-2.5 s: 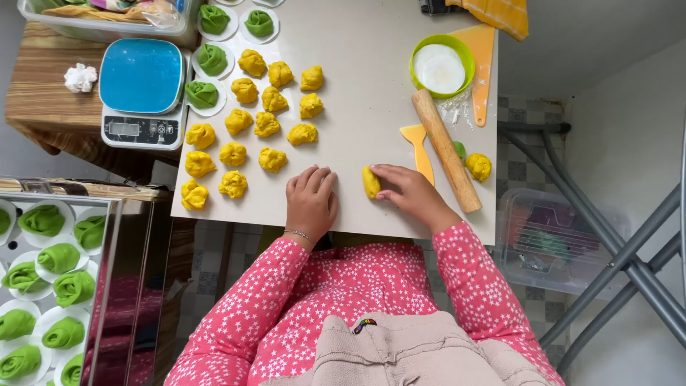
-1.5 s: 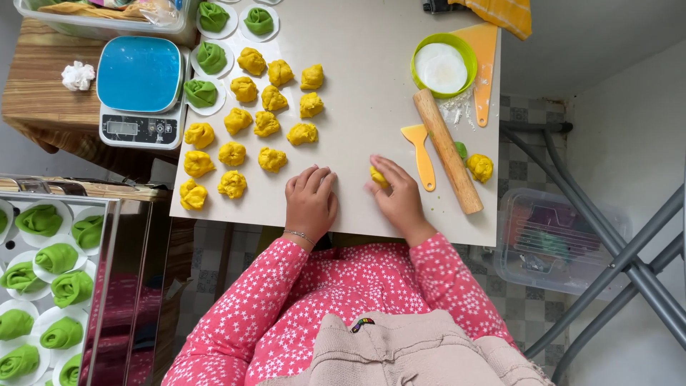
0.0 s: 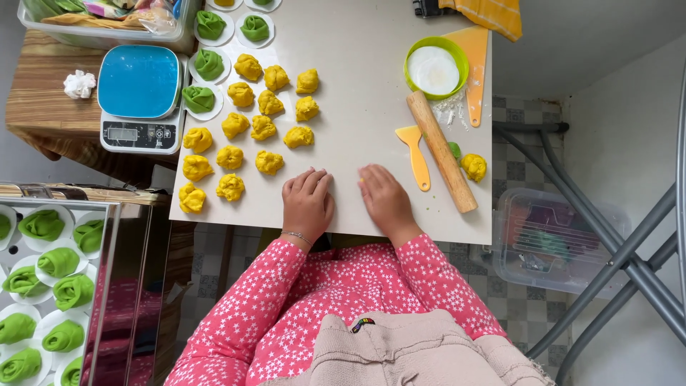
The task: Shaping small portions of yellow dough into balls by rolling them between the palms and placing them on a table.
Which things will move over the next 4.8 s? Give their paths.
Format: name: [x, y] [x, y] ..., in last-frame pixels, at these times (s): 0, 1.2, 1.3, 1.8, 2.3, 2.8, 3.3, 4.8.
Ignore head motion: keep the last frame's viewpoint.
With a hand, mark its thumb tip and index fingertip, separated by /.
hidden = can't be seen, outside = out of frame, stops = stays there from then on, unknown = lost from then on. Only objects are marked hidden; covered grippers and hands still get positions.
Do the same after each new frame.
right hand: [358, 184]/[359, 170] [368, 178]/[370, 153] [359, 185]/[358, 156] [356, 188]/[354, 167] [353, 189]/[357, 168] [356, 185]/[350, 169] [355, 181]/[351, 163] [360, 188]/[341, 172]

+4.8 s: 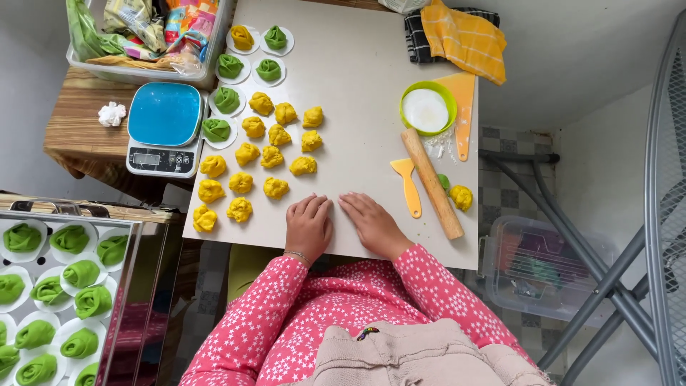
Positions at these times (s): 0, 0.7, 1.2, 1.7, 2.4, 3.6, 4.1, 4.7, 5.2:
right hand: [356, 217]/[340, 202] [360, 219]/[349, 206] [357, 209]/[353, 189] [363, 211]/[364, 193] [363, 214]/[358, 198] [357, 211]/[350, 197] [356, 208]/[353, 197] stops

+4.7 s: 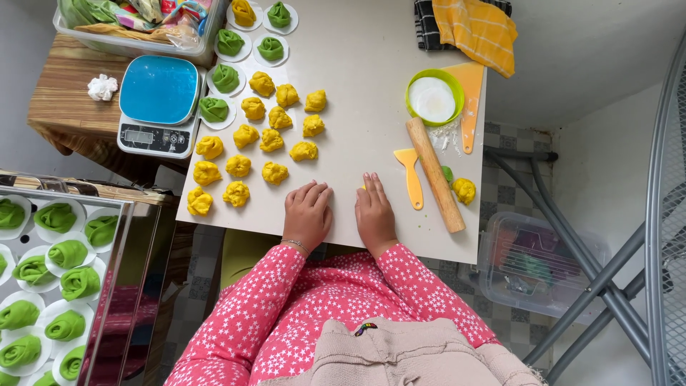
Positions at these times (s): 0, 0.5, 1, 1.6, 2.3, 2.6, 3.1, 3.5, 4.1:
small yellow dough piece: [364, 188] [367, 187] [369, 187] [367, 188] [364, 191] [368, 186] [365, 202] [363, 201] [360, 200]
right hand: [358, 196]/[358, 188] [359, 194]/[357, 184] [361, 193]/[355, 181] [362, 189]/[361, 174] [358, 191]/[357, 174] [357, 192]/[356, 179] [361, 207]/[361, 191] [352, 202]/[350, 181] [360, 206]/[352, 185]

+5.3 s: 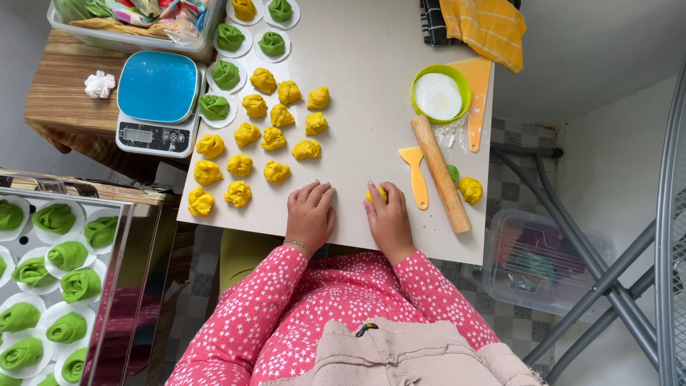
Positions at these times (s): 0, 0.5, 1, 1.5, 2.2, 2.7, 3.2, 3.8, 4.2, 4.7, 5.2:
right hand: [368, 202]/[371, 184] [365, 200]/[369, 185] [363, 199]/[364, 184] [363, 201]/[360, 187] [361, 200]/[369, 185] [362, 200]/[358, 186] [359, 200]/[355, 193] [368, 207]/[358, 195] [355, 199]/[347, 186] [360, 196]/[358, 176] [364, 198]/[364, 180]

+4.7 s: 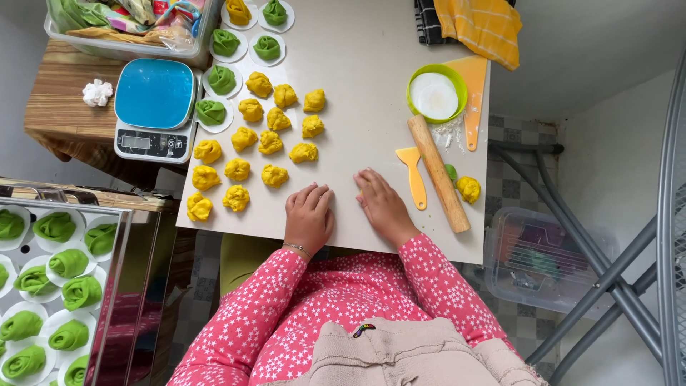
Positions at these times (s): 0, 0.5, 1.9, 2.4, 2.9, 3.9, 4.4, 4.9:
small yellow dough piece: hidden [366, 194] hidden [363, 191] [367, 191] [376, 206] [373, 200] [371, 195]
right hand: [358, 197]/[356, 177] [362, 199]/[362, 182] [359, 202]/[355, 185] [360, 190]/[358, 175] [363, 193]/[361, 177] [372, 216]/[368, 196] [361, 217]/[353, 201] [354, 204]/[348, 187]

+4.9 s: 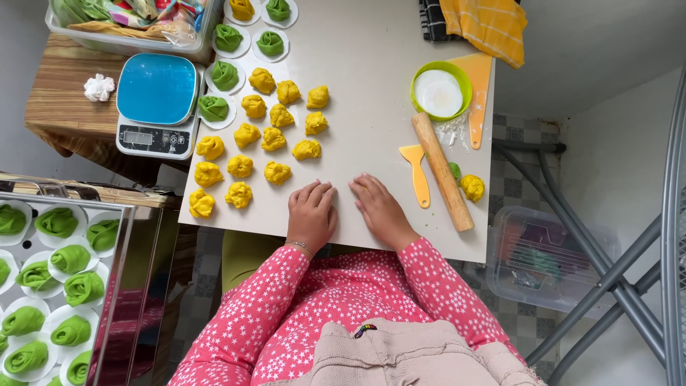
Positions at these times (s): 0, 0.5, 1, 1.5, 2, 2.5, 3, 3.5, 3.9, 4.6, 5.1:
right hand: [357, 202]/[351, 184] [365, 191]/[366, 174] [365, 195]/[369, 178] [363, 199]/[366, 179] [361, 206]/[364, 186] [361, 199]/[368, 182] [361, 197]/[365, 180] [364, 200]/[363, 184] [367, 197]/[363, 181] stops

